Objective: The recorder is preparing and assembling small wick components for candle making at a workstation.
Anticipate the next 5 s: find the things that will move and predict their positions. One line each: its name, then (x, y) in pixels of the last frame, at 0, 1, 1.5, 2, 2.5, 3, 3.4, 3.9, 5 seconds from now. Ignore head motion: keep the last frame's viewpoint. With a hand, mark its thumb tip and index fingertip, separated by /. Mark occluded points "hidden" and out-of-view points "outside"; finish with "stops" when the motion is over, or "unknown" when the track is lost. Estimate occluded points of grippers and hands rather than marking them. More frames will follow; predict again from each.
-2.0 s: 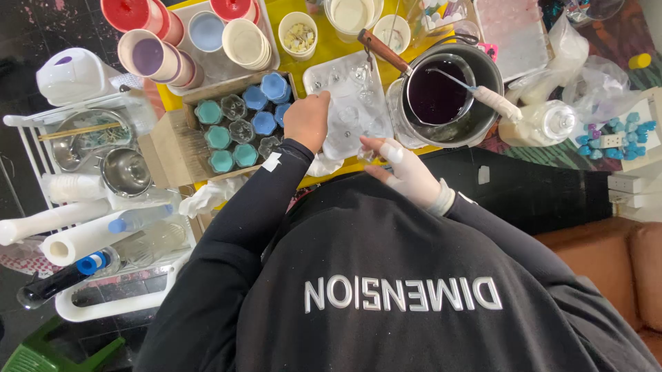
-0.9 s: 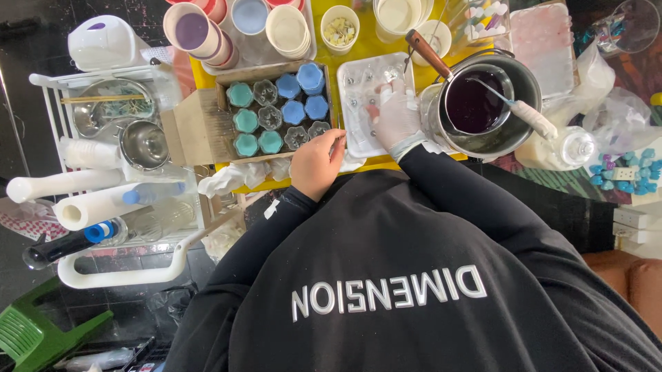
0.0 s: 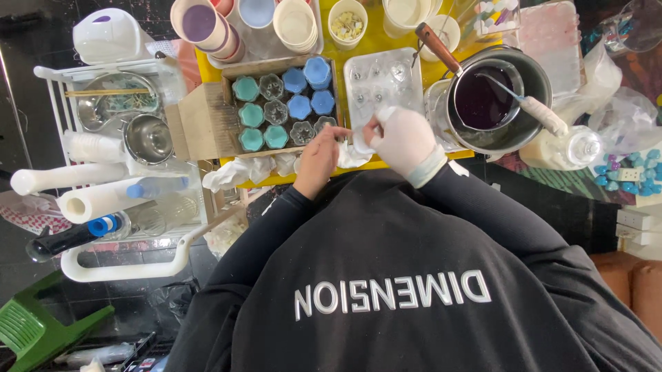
small clear plastic candle cup: hidden (289, 174) (291, 173) (301, 170) (358, 161) (368, 173) (371, 163) (350, 139) (364, 159)
small yellow adhesive dot: hidden hidden hidden hidden (366, 138) (380, 147) (378, 139) (388, 145) (363, 155)
left hand: (329, 129)/(349, 136) (279, 152)/(296, 172) (283, 153)/(300, 171) (297, 147)/(308, 156) (360, 136)/(366, 143) (375, 135)/(384, 150) (370, 133)/(375, 144) (337, 108)/(368, 123) (334, 110)/(381, 145)
right hand: (365, 132)/(372, 131) (339, 20)/(344, 17) (347, 28)/(348, 26) (334, 54)/(342, 53) (370, 140)/(374, 142) (380, 151)/(392, 139) (388, 142)/(394, 136) (392, 141)/(404, 136) (380, 156)/(383, 147)

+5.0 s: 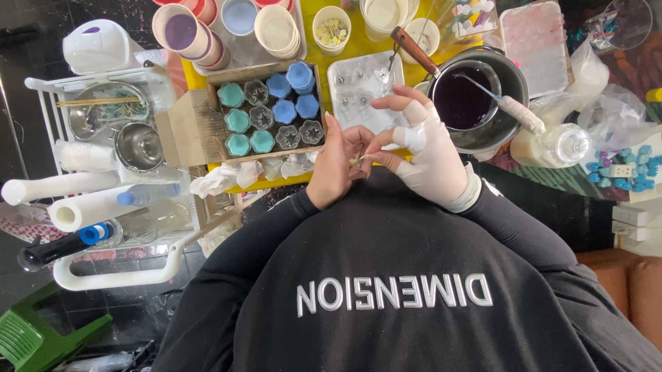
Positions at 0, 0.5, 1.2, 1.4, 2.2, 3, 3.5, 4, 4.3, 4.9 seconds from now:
small clear plastic candle cup: (358, 163) (355, 162) (356, 162) (355, 160) (358, 162) (357, 160) (356, 160) (355, 160) (354, 161) (342, 145)
left hand: (326, 116)/(374, 149) (321, 119)/(373, 146) (322, 118)/(372, 147) (323, 117)/(374, 145) (323, 119)/(373, 147) (330, 121)/(371, 147) (328, 120)/(372, 146) (329, 122)/(372, 147) (330, 122)/(371, 149) (314, 122)/(353, 130)
right hand: (373, 160)/(375, 151) (364, 162)/(364, 153) (362, 159)/(365, 153) (363, 157)/(363, 152) (377, 157)/(382, 149) (360, 162)/(363, 152) (358, 161)/(362, 151) (357, 163)/(361, 153) (358, 163)/(361, 157) (361, 170)/(361, 161)

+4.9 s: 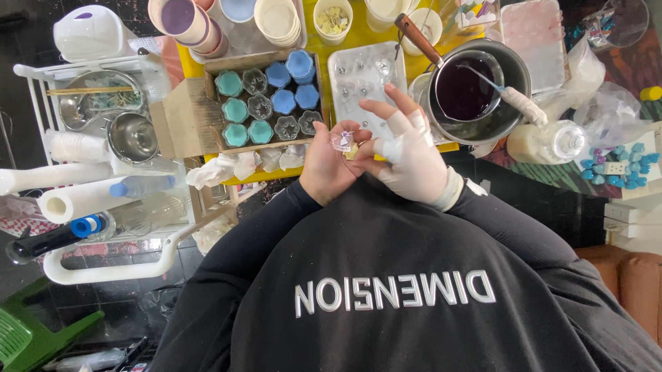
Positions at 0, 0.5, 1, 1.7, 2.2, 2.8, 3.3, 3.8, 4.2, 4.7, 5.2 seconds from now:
small clear plastic candle cup: (343, 142) (317, 147) (312, 158) (334, 162) (356, 150) (353, 150) (353, 149) (353, 149) (351, 151) stops
short wick with metal tab: hidden hidden hidden (354, 138) hidden hidden hidden hidden (350, 150) (347, 151) hidden
left hand: (315, 118)/(355, 126) (291, 122)/(322, 135) (292, 134)/(317, 150) (305, 122)/(345, 142) (330, 114)/(369, 140) (328, 119)/(369, 140) (327, 118)/(369, 140) (326, 119)/(371, 140) (319, 113)/(365, 135) (315, 112)/(364, 136) (320, 114)/(370, 137)
right hand: (363, 167)/(364, 158) (377, 149)/(380, 144) (373, 124)/(373, 120) (363, 147)/(368, 137) (364, 165)/(361, 156) (363, 166)/(354, 155) (363, 166)/(354, 155) (364, 166)/(354, 154) (358, 162)/(362, 150) (359, 158)/(356, 147) (360, 159)/(362, 152)

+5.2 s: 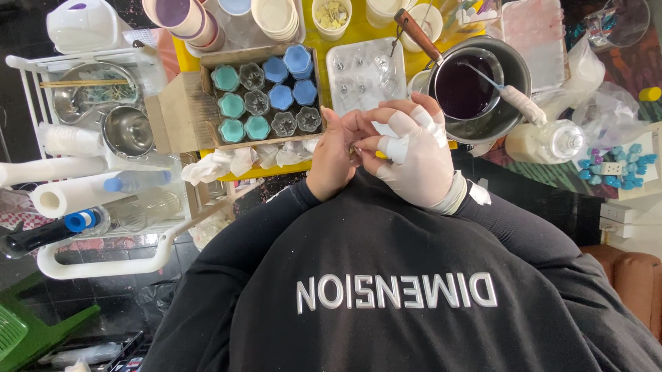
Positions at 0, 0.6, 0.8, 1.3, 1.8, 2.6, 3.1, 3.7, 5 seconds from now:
small clear plastic candle cup: (354, 153) (352, 152) (352, 154) (347, 150) (349, 151) (397, 160) (408, 168) (393, 144) (333, 149)
short wick with metal tab: hidden hidden hidden (347, 148) (349, 150) (397, 160) (408, 168) hidden hidden
left hand: (323, 111)/(373, 135) (321, 112)/(365, 138) (319, 115)/(364, 139) (313, 111)/(357, 138) (322, 112)/(360, 137) (367, 123)/(361, 123) (392, 129)/(395, 118) (349, 122)/(344, 117) (304, 119)/(344, 130)
right hand: (363, 157)/(366, 149) (360, 158)/(363, 152) (359, 159)/(364, 154) (354, 168)/(364, 149) (354, 167)/(357, 150) (395, 172)/(396, 147) (406, 180)/(408, 159) (386, 155)/(389, 136) (354, 143)/(349, 123)

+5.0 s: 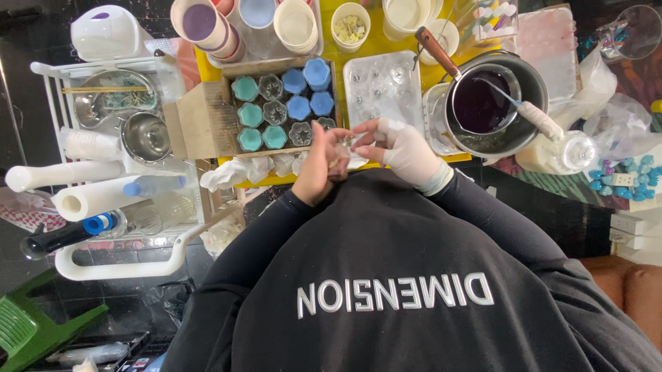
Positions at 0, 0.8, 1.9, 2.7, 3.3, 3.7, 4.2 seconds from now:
small clear plastic candle cup: (340, 155) (310, 169) (323, 161) hidden hidden hidden hidden
strip of yellow adhesive dots: hidden hidden (379, 79) (377, 139) (372, 140) (369, 141) (365, 142)
left hand: (313, 125)/(352, 137) (293, 141)/(312, 157) (316, 136)/(328, 148) (369, 136)/(367, 138) (359, 135)/(359, 136) stops
right hand: (361, 149)/(356, 130) (363, 27)/(363, 24) (370, 79)/(377, 78) (381, 145)/(384, 143) (381, 149)/(384, 148) (377, 145)/(380, 144) (378, 146)/(380, 144)

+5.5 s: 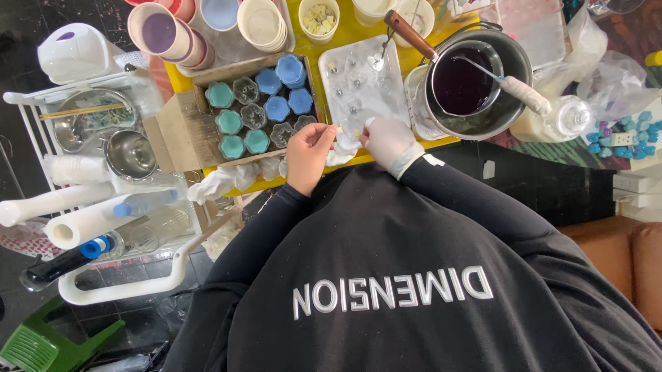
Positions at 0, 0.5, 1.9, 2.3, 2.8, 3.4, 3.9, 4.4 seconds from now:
small yellow adhesive dot: (338, 128) (339, 131) (351, 140) (356, 151) (361, 151) (355, 146) (342, 146) (342, 154)
left hand: (333, 129)/(335, 131) (335, 132)/(339, 133) (345, 137)/(350, 148) (357, 161)/(355, 158) (357, 159)/(351, 159) (360, 156)/(357, 155) (320, 108)/(352, 114) (316, 113)/(354, 124)
right hand: (361, 139)/(369, 138) (364, 136)/(374, 136) (354, 146)/(359, 142) (358, 153)/(362, 147) (366, 151)/(370, 147) (357, 145)/(366, 140) (347, 155)/(353, 145) (355, 157)/(359, 146)

